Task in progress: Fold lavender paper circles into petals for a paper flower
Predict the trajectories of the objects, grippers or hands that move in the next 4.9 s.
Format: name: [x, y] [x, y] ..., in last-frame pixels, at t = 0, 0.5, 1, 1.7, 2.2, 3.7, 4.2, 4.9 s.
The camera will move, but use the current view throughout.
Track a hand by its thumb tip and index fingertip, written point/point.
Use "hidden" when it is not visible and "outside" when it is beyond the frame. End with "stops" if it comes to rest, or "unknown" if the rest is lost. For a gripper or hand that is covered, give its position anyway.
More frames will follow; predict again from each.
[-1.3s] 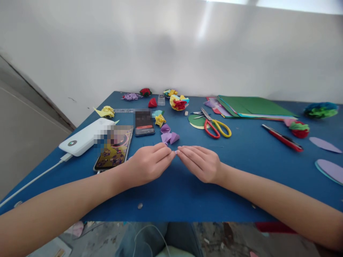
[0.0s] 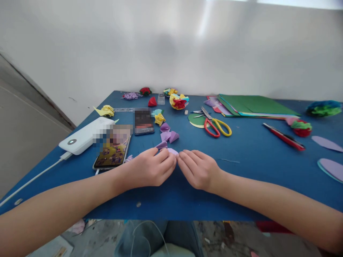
lavender paper petal: [173, 152] [173, 154] [174, 154] [175, 154] [176, 155] [175, 157] [167, 146] [163, 137]
left hand: [170, 166]/[171, 161] [169, 165]/[170, 159] [171, 165]/[171, 159] [168, 167]/[169, 162] [168, 164]/[169, 160] [169, 165]/[169, 161] [156, 146]/[158, 148] [158, 147]/[156, 149]
right hand: [181, 164]/[179, 160] [179, 164]/[176, 158] [180, 163]/[178, 159] [180, 164]/[177, 158] [178, 164]/[176, 157] [178, 165]/[177, 159] [190, 141]/[190, 142] [185, 139]/[175, 136]

